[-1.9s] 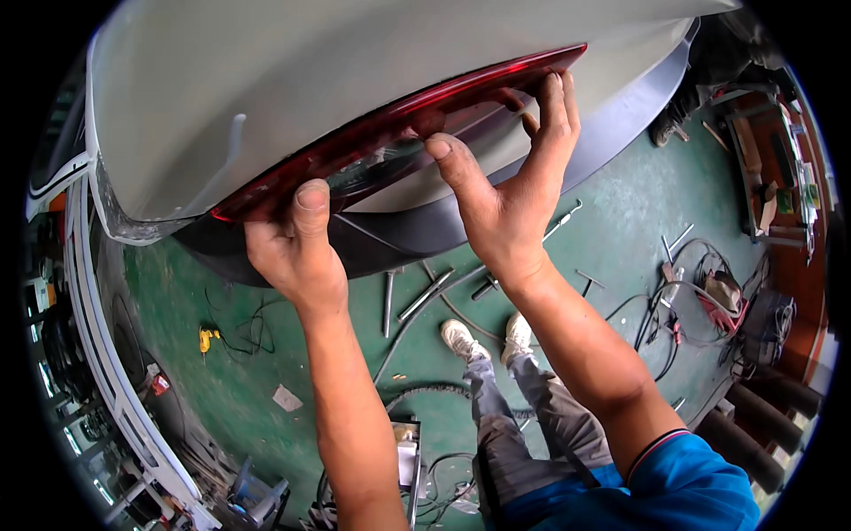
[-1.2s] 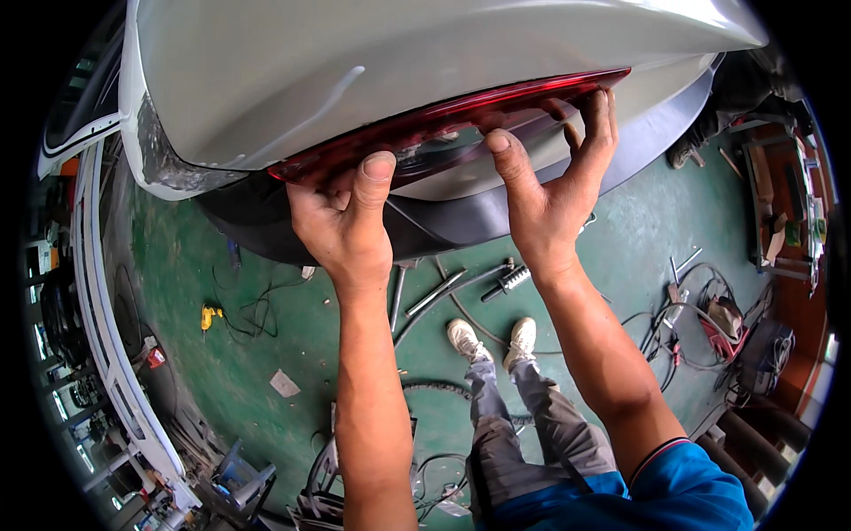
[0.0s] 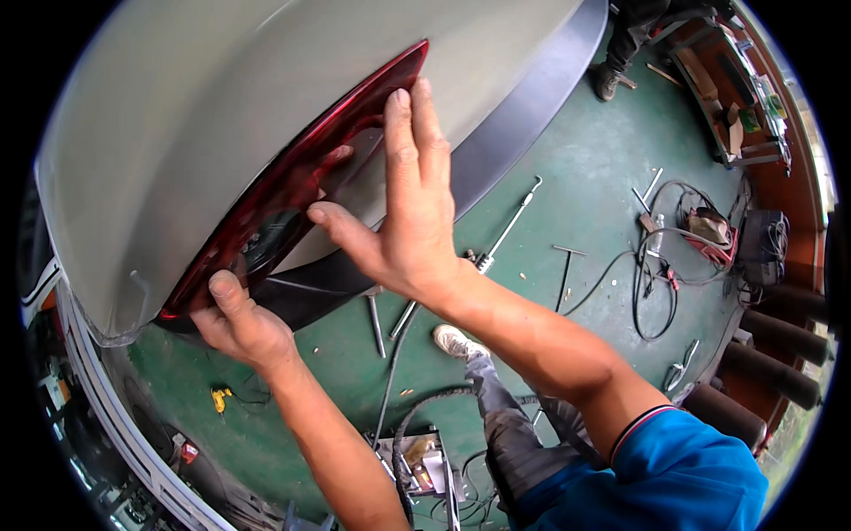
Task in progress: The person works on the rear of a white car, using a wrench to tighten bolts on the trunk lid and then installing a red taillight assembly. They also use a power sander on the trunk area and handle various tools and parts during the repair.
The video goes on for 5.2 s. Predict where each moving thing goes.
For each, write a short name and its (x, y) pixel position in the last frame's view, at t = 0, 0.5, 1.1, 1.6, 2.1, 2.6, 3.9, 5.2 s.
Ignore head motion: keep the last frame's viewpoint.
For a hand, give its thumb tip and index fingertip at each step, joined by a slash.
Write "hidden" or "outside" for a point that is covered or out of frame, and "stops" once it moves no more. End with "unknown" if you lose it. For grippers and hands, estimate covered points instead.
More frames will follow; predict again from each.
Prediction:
red taillight assembly: (295, 189) (293, 196) (267, 198) (268, 199) (265, 195) (263, 201) (265, 197) (275, 181)
left hand: (209, 275)/(196, 246) (212, 280)/(200, 253) (196, 269)/(171, 231) (200, 268)/(173, 232) (200, 267)/(187, 236) (198, 281)/(194, 248) (217, 274)/(167, 259) (285, 235)/(275, 214)
right hand: (330, 211)/(403, 87) (360, 194)/(399, 88) (343, 171)/(390, 94) (332, 175)/(396, 87) (334, 166)/(397, 86) (338, 163)/(397, 85) (333, 172)/(393, 85) (346, 198)/(341, 151)

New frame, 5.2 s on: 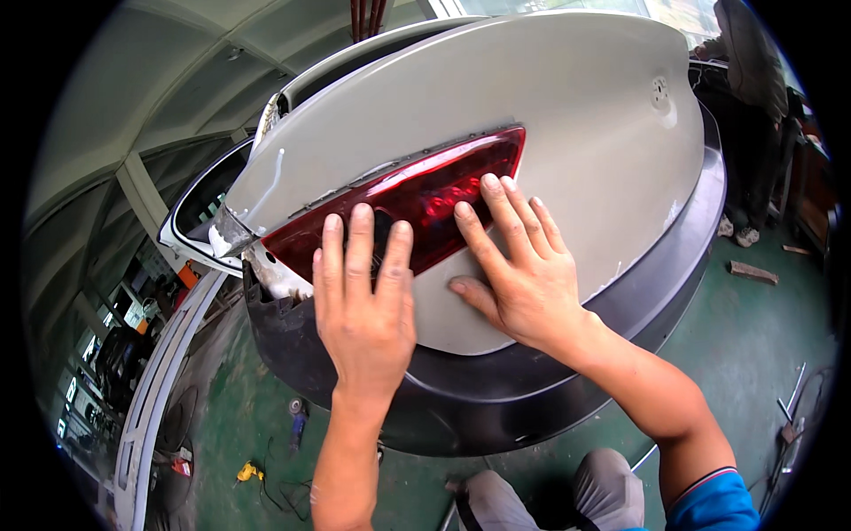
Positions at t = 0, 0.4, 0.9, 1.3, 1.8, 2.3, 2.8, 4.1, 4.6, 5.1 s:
red taillight assembly: (403, 208) (400, 202) (411, 213) (410, 202) (396, 178) (400, 207) (386, 214) (358, 224) (392, 191) (365, 225)
left hand: (390, 272)/(388, 220) (401, 272)/(403, 216) (382, 265)/(400, 213) (372, 260)/(385, 214) (357, 254)/(374, 210) (359, 267)/(383, 224) (375, 269)/(390, 231) (316, 271)/(337, 245) (280, 257)/(309, 246) (302, 263)/(318, 240)
right hand: (460, 282)/(461, 207) (469, 279)/(465, 209) (496, 223)/(490, 193) (595, 307)/(591, 284) (580, 325)/(582, 299) (572, 333)/(578, 311) (409, 227)/(430, 222) (397, 198)/(440, 195) (404, 194)/(441, 203) (405, 205)/(444, 205)

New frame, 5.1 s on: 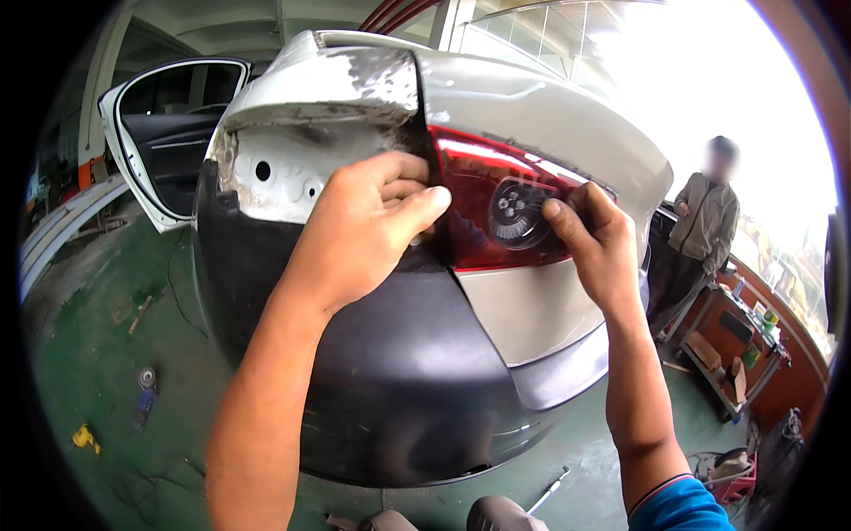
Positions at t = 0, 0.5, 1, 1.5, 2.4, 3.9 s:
left hand: (442, 192)/(438, 181) (496, 181)/(466, 163) (515, 174)/(477, 146) (508, 200)/(463, 161) (497, 183)/(446, 146) (490, 186)/(424, 146)
right hand: (547, 205)/(571, 223) (539, 208)/(564, 225) (538, 209)/(562, 221) (539, 211)/(563, 221) (524, 283)/(559, 280) (544, 225)/(563, 246)

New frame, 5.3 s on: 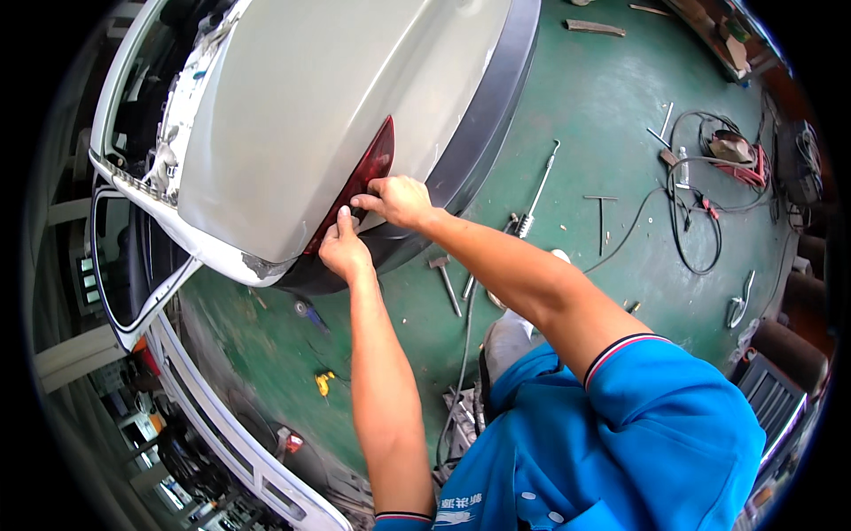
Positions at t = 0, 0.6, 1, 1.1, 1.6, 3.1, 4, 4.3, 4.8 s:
left hand: (341, 209)/(352, 220) (340, 212)/(349, 218) (318, 229)/(311, 234) (320, 228)/(311, 231) (329, 225)/(310, 230) (332, 227)/(313, 226) stops

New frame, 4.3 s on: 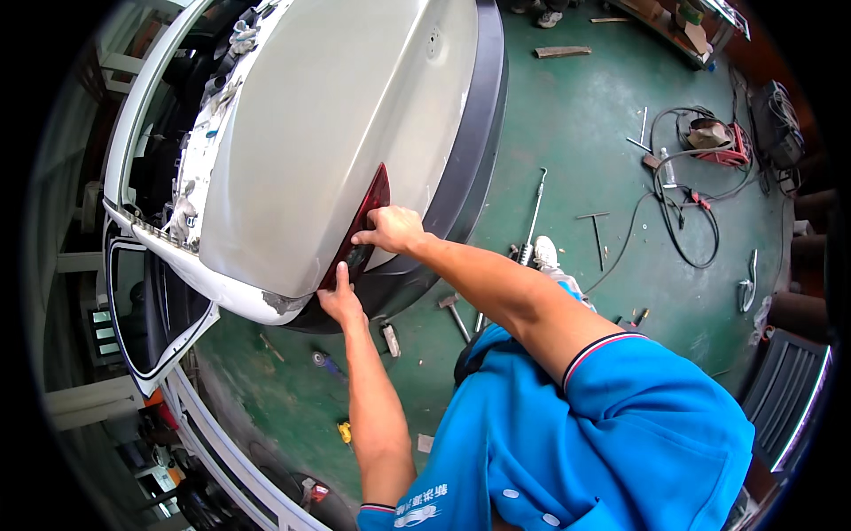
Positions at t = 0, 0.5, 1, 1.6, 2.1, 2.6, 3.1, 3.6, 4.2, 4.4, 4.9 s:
red taillight assembly: (362, 227) (361, 231) (361, 230) (362, 232) (363, 231) (368, 231) (401, 246) (413, 303) (411, 300) (451, 307) (209, 282)
left hand: (340, 264)/(329, 264) (341, 263)/(329, 262) (341, 263)/(327, 263) (342, 263)/(329, 265) (342, 263)/(332, 267) (354, 267)/(345, 272) (403, 295)/(391, 292) (401, 356)/(388, 351) (408, 335)/(394, 329) (432, 354)/(420, 346) (219, 387)/(198, 382)
right hand: (355, 243)/(376, 233) (357, 242)/(378, 232) (357, 241)/(381, 233) (379, 174)/(391, 164) (379, 178)/(389, 170) (381, 182)/(392, 177) (405, 178)/(413, 175) (430, 209)/(430, 218) (366, 219)/(368, 225) (395, 245)/(396, 251) (325, 199)/(324, 193)

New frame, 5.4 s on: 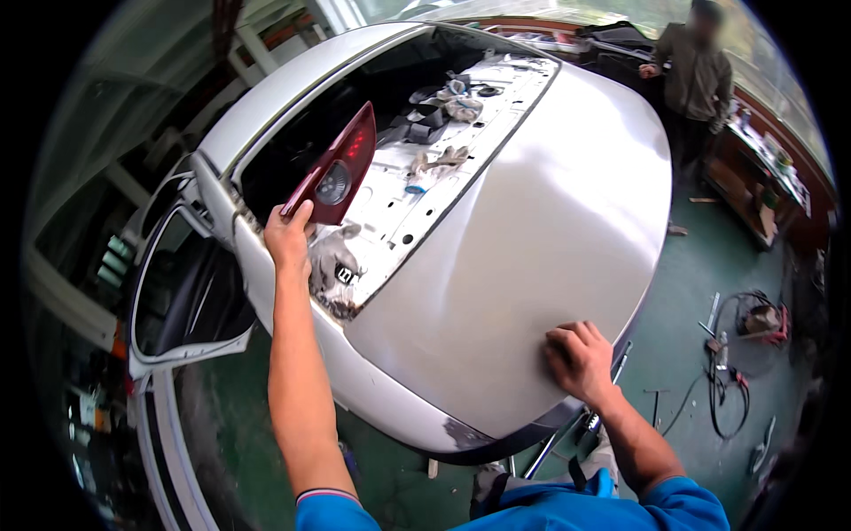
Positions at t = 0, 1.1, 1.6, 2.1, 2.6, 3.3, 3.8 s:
red taillight assembly: (338, 170) (415, 85) (426, 111) (449, 115) hidden hidden hidden
left hand: (313, 200)/(307, 200) (398, 101)/(398, 105) (405, 120)/(404, 127) (440, 140)/(438, 132) (520, 420)/(541, 383) (513, 394)/(537, 362) unknown
right hand: (554, 350)/(555, 336) (558, 351)/(566, 330) (557, 350)/(565, 328) (555, 343)/(565, 328) (571, 442)/(568, 440) (542, 523)/(538, 523) (511, 518)/(508, 518)

